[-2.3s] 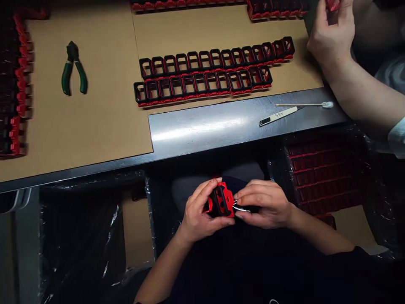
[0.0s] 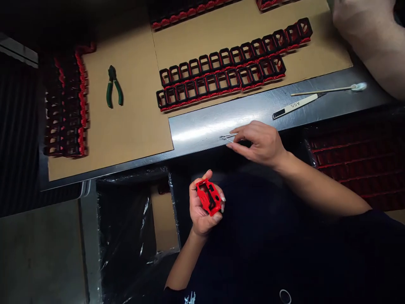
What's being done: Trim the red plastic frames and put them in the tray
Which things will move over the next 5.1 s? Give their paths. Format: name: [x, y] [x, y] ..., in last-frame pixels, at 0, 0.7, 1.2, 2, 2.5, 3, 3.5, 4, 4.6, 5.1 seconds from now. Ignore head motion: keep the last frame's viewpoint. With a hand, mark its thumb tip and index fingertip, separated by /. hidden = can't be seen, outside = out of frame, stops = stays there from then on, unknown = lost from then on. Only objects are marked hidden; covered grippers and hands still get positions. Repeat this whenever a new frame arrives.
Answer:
metal nail clipper: [228, 138] [220, 121] stops
red and black plastic frame: [209, 197] [224, 195] [229, 190] [233, 190] [235, 187] [233, 189] [238, 190] [238, 190] [234, 190] [236, 186]
left hand: [220, 218]/[204, 180] [236, 209]/[214, 176] [238, 203]/[226, 171] [237, 200]/[227, 170] [233, 198]/[229, 175] [242, 202]/[227, 170] [240, 199]/[221, 168] [242, 202]/[218, 170] [235, 200]/[229, 171] [236, 200]/[225, 171]
right hand: [228, 142]/[233, 143] [236, 194]/[235, 194] [237, 186]/[235, 189] [236, 194]/[237, 190] [236, 195]/[234, 193] [238, 187]/[233, 189] [242, 183]/[236, 185] [242, 182]/[239, 186] [240, 178]/[237, 186] [243, 184]/[244, 186]

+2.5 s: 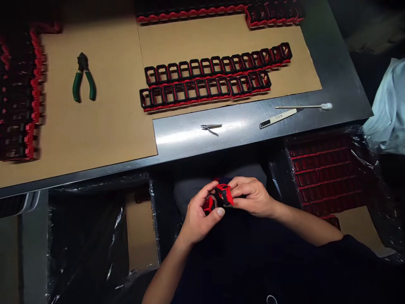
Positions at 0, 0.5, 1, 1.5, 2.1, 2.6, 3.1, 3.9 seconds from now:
left hand: [223, 209]/[218, 183] [231, 211]/[216, 179] [229, 208]/[211, 177] [231, 212]/[208, 179] [224, 210]/[219, 180] [225, 210]/[214, 179] [231, 215]/[216, 181] [230, 212]/[219, 182]
right hand: [226, 205]/[223, 203] [228, 197]/[222, 199] [232, 192]/[225, 194] [232, 191]/[228, 194] [230, 187]/[227, 195] [233, 193]/[233, 195] [228, 207]/[226, 208] [228, 198]/[227, 197]

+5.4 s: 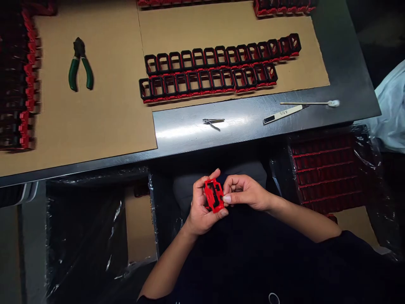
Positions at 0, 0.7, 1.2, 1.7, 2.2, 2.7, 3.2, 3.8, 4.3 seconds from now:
right hand: [222, 200]/[226, 196] [225, 198]/[222, 194] [226, 199]/[218, 196] [228, 198]/[220, 195] [229, 196]/[220, 192] stops

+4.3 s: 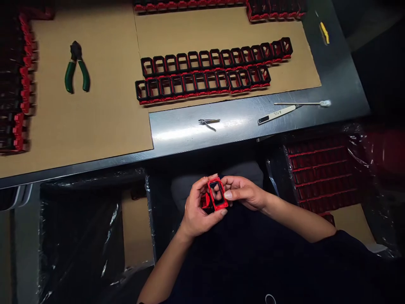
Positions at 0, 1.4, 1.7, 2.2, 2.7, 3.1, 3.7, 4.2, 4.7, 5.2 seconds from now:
red and black plastic frame: [217, 193] [336, 219] stops
red and black plastic frame: [206, 200] [220, 183] [227, 179] [222, 189] [221, 192] [221, 195] [223, 193] [222, 194] [220, 189] [218, 191]
left hand: [226, 210]/[209, 178] [230, 182]/[226, 168] [228, 164]/[226, 165] [221, 206]/[217, 199] [222, 205]/[218, 205] [221, 204]/[214, 209] [223, 204]/[219, 203] [220, 203]/[221, 200] [213, 199]/[213, 187] [226, 204]/[213, 179]
right hand: [223, 196]/[215, 190] [345, 205]/[345, 205] [253, 192]/[250, 182] [221, 179]/[212, 174] [227, 180]/[223, 175] [230, 184]/[221, 188] [225, 185]/[219, 187] [223, 189]/[219, 193] [223, 196]/[216, 198] [224, 200]/[215, 200]

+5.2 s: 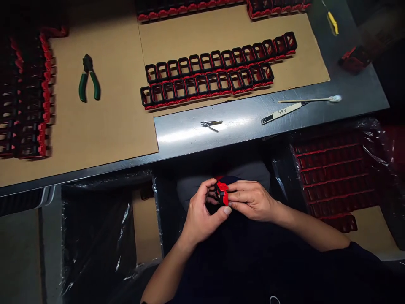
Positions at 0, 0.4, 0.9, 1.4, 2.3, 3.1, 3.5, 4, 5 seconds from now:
red and black plastic frame: [222, 193] [222, 195] [226, 196] [229, 194] [232, 203] [227, 200] [231, 200] [230, 207] [225, 200]
left hand: [230, 206]/[218, 182] [227, 206]/[215, 180] [226, 203]/[213, 179] [226, 202]/[219, 178] [228, 209]/[230, 186] [226, 205]/[213, 191] [227, 205]/[214, 214] [243, 230]/[204, 191] [229, 211]/[219, 180]
right hand: [228, 202]/[219, 203] [235, 195]/[221, 196] [233, 193]/[225, 188] [229, 184]/[232, 200] [220, 195]/[229, 205] [229, 213]/[226, 200] [234, 212]/[227, 199] [237, 204]/[223, 199] [231, 195]/[225, 192]

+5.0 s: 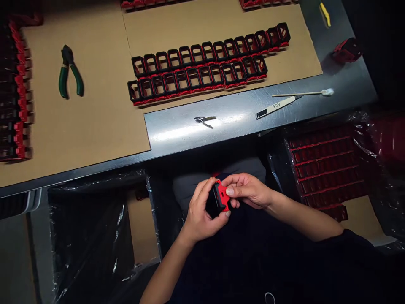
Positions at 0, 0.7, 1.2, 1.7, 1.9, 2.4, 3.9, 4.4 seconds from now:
metal nail clipper: [205, 120] [205, 120] [218, 135] [235, 202] [235, 204] [236, 204] [202, 122] [201, 120]
red and black plastic frame: [221, 196] [217, 197] [215, 199] [221, 198] [220, 200] [223, 200] [203, 211] [211, 205]
left hand: [225, 207]/[214, 176] [223, 206]/[211, 180] [220, 208]/[206, 182] [226, 209]/[213, 179] [226, 210]/[212, 180] [228, 211]/[216, 181] [220, 226]/[192, 201] [225, 215]/[199, 188]
right hand: [226, 191]/[220, 188] [217, 157]/[214, 150] [222, 142]/[219, 134] [234, 213]/[235, 210] [234, 214]/[235, 211] [235, 216]/[236, 213] [204, 128]/[203, 121] [221, 207]/[212, 202]

